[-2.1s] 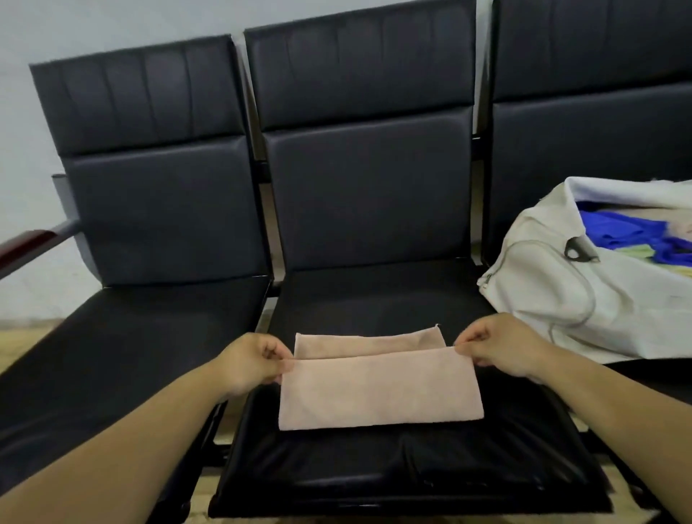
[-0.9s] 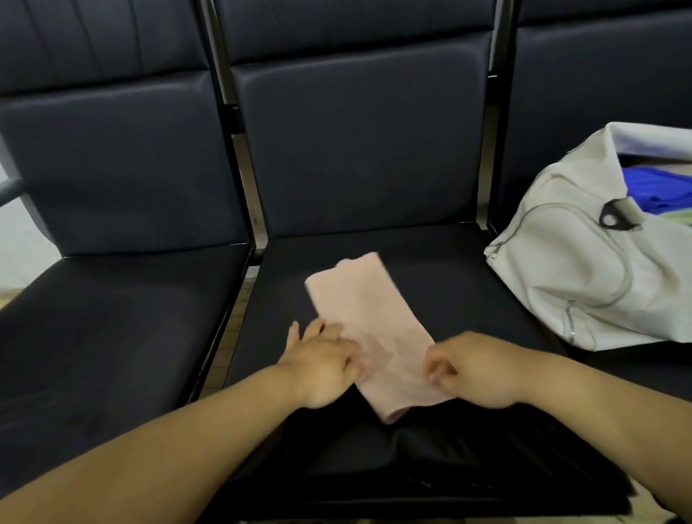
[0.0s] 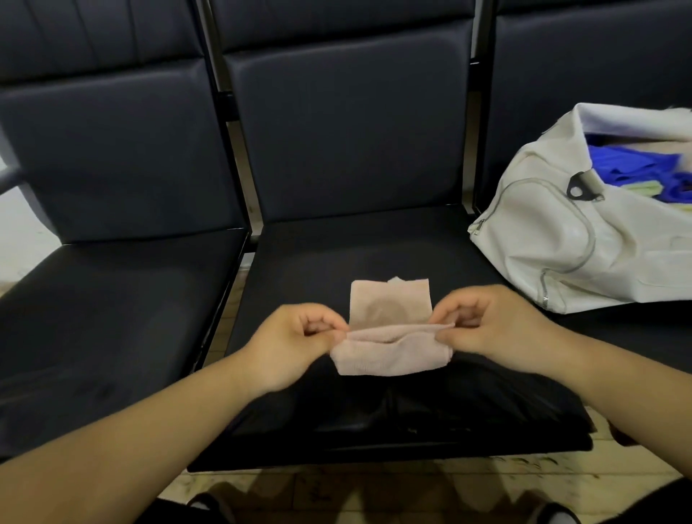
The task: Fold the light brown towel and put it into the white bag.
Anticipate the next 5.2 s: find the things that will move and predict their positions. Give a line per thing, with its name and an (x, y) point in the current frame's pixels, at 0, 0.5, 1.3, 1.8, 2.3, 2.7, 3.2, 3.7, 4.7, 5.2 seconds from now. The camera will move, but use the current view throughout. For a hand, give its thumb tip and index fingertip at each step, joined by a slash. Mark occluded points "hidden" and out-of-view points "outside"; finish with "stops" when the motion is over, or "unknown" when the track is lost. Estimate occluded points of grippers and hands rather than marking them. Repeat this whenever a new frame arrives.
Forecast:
light brown towel: (390, 330) (393, 319) (395, 318) (404, 343) (403, 332) (404, 338) (414, 343) (594, 216) outside outside
white zippered bag: (592, 216) (592, 216) (592, 216) (592, 216) (592, 216) (592, 216) (592, 216) (592, 216) (564, 259) (556, 247)
left hand: (340, 336)/(350, 337) (351, 264)/(361, 264) (364, 335)/(369, 332) (363, 342)/(370, 333) (366, 316)/(366, 308) (379, 322)/(379, 320) (385, 331)/(397, 314) (575, 165)/(622, 133) (658, 117)/(689, 120) (683, 84)/outside
right hand: (440, 339)/(434, 332) (439, 284)/(431, 273) (408, 364)/(402, 353) (431, 328)/(424, 324) (427, 325)/(425, 303) (426, 333)/(402, 328) (425, 349)/(411, 329) (634, 224)/(623, 197) outside outside

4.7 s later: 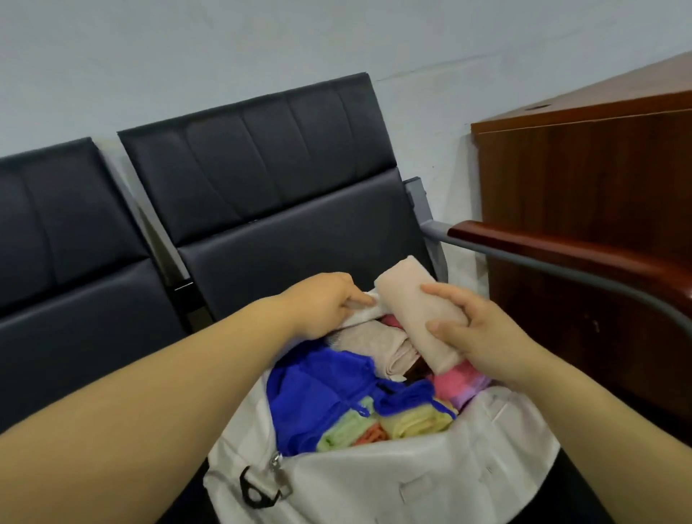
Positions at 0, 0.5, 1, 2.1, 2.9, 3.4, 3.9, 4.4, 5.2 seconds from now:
light brown towel: (424, 313) (391, 314) (384, 320) (421, 325) stops
white zippered bag: (384, 432) (369, 421) (381, 419) (411, 415) (400, 472) (407, 479) (406, 460) (395, 460) (391, 458)
left hand: (348, 309)/(377, 301) (353, 274)/(374, 262) (352, 315)/(377, 290) (326, 470)/(343, 461) (403, 516)/(375, 492) (377, 459)/(373, 434) (368, 414)/(369, 384) (399, 351)/(402, 332) (431, 343)/(442, 319)
right hand: (428, 325)/(418, 286) (405, 317)/(403, 319) (388, 320)/(376, 315) (388, 490)/(397, 495) (428, 480)/(422, 487) (401, 459)/(391, 445) (400, 416)/(387, 403) (449, 351)/(437, 341) (488, 311)/(482, 315)

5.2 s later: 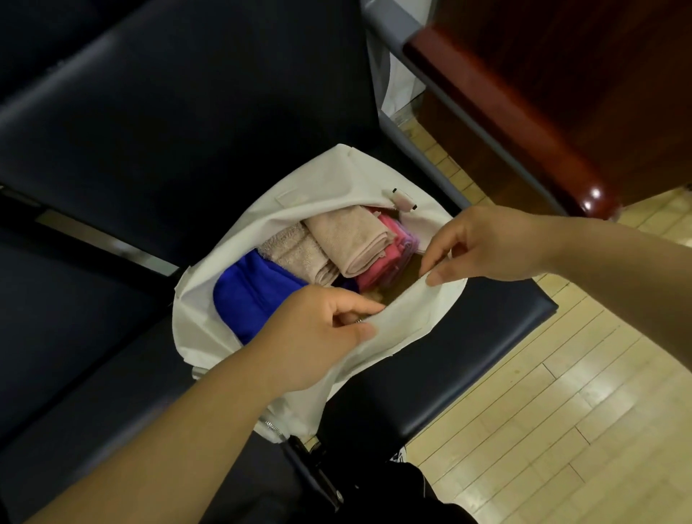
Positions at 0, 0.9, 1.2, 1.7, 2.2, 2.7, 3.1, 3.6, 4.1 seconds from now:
white zippered bag: (321, 283) (327, 293) (318, 295) (318, 289) (303, 304) (279, 310) (262, 314) (249, 315) (254, 313)
left hand: (373, 327)/(386, 303) (308, 232)/(303, 190) (287, 183)/(284, 165) (210, 360)/(177, 334) (240, 410)/(229, 406) (180, 454)/(173, 432) (180, 456)/(166, 437) (172, 455)/(161, 435) (160, 456)/(158, 435)
right hand: (428, 280)/(422, 280) (430, 257)/(442, 251) (414, 259)/(422, 261) (264, 389)/(272, 359) (271, 407)/(265, 395) (219, 447)/(223, 426) (196, 452)/(207, 443) (195, 440)/(188, 440) (229, 389)/(228, 398)

